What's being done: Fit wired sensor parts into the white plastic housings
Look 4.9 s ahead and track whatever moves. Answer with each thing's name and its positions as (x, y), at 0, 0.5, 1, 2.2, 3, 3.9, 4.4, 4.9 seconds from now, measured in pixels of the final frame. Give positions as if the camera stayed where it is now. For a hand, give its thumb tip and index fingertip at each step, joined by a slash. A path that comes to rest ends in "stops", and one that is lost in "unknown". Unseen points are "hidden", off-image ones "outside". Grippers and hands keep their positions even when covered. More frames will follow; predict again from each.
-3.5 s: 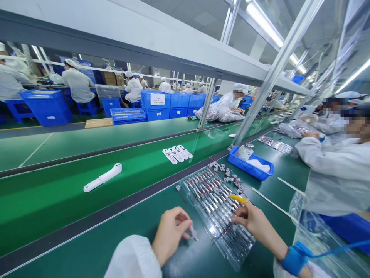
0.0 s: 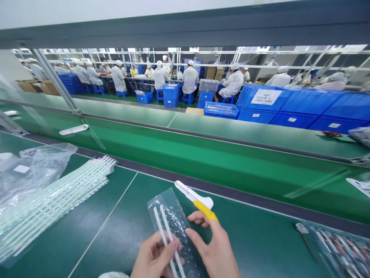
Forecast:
white plastic housing: (194, 195) (194, 195) (194, 195) (195, 231) (196, 232) (209, 166) (225, 171) (225, 171)
clear plastic sheet with white strips: (173, 236) (168, 240) hidden (148, 213) (148, 213) (148, 213) (163, 224) (161, 226)
right hand: (188, 226)/(190, 223) (182, 236)/(177, 242) (202, 214)/(199, 220) (215, 233)/(224, 251) (214, 238)/(207, 223) (215, 170)/(216, 166) (195, 230)/(189, 222) (181, 254)/(177, 246)

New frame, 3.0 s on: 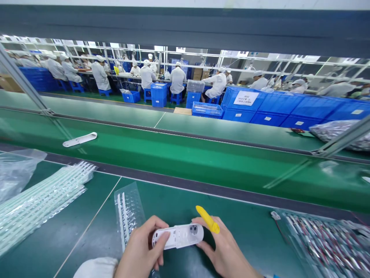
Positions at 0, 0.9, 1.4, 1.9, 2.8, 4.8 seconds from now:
white plastic housing: (178, 236) (194, 166) (206, 170) stops
white plastic housing: (80, 140) (80, 140) (80, 140) (80, 140) (80, 140) (238, 249)
clear plastic sheet with white strips: (131, 221) (131, 221) (148, 230) (146, 233) (138, 239) (153, 232)
left hand: (171, 228)/(168, 235) (134, 244)/(135, 215) (148, 243)/(148, 217) (149, 242)/(148, 218) (158, 243)/(158, 243) (186, 216)/(183, 210)
right hand: (200, 237)/(193, 223) (201, 169)/(202, 165) (183, 231)/(176, 224) (168, 258)/(164, 251) (171, 240)/(168, 241) (225, 239)/(220, 241)

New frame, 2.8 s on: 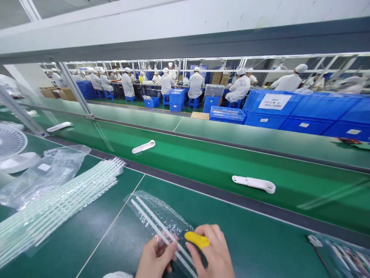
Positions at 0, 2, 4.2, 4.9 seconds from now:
white plastic housing: (143, 147) (232, 234) (238, 263) hidden
clear plastic sheet with white strips: (165, 230) (177, 227) stops
left hand: (180, 239)/(177, 241) (207, 220)/(202, 213) unknown
right hand: (192, 239)/(188, 240) (249, 253)/(243, 254) (245, 270)/(240, 253) outside/(252, 241)

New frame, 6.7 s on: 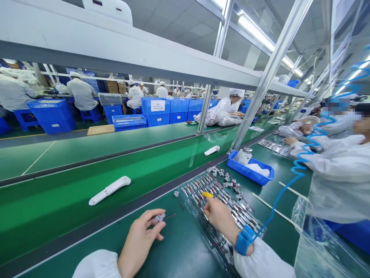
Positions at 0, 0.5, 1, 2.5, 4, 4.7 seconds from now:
small wired sensor part: (159, 219) (165, 219) (169, 227) (186, 250) hidden hidden
small wired sensor part: hidden hidden (204, 242) (187, 259) hidden hidden
small wired sensor part: (176, 194) (176, 194) (176, 194) (176, 194) (176, 194) (172, 206)
left hand: (165, 217)/(165, 212) (170, 216)/(170, 213) (172, 223)/(175, 216) (186, 232)/(191, 248) (166, 210)/(171, 214) unknown
right hand: (208, 209)/(206, 208) (206, 208)/(202, 206) (186, 239)/(187, 240) (188, 250)/(186, 249) (236, 210)/(235, 210) (223, 206)/(224, 207)

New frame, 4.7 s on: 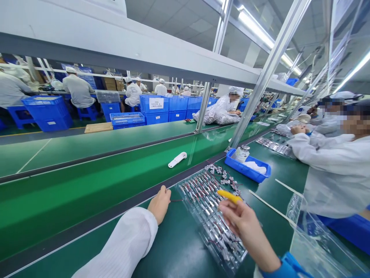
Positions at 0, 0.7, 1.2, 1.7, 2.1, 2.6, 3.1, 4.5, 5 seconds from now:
white plastic housing: hidden outside outside outside outside outside outside hidden (64, 256)
small wired sensor part: (169, 204) (159, 227) (162, 231) (166, 245) (167, 250) (166, 257) (169, 249) hidden hidden
right hand: (220, 204)/(221, 204) (166, 236)/(167, 255) (171, 228)/(168, 249) (171, 236)/(166, 244) (169, 248)/(164, 256) (168, 250)/(169, 249) (170, 247)/(169, 242) unknown

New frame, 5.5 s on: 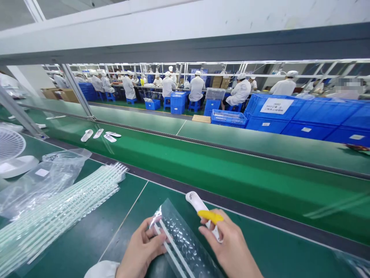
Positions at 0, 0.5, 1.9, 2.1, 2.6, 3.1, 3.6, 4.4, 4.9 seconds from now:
white plastic housing: (203, 214) (203, 214) (203, 214) (203, 214) (211, 212) (207, 225) (202, 251) (202, 252) (207, 254)
clear plastic sheet with white strips: (184, 245) (182, 249) (171, 244) (179, 250) (197, 261) stops
left hand: (168, 228)/(164, 218) (169, 226)/(169, 230) (181, 246)/(178, 254) (169, 235)/(160, 254) (215, 215)/(219, 207) (201, 205)/(197, 209) (201, 241)/(194, 242) (199, 240)/(190, 244) (203, 240)/(193, 244)
right hand: (202, 223)/(199, 222) (200, 245)/(199, 240) unknown

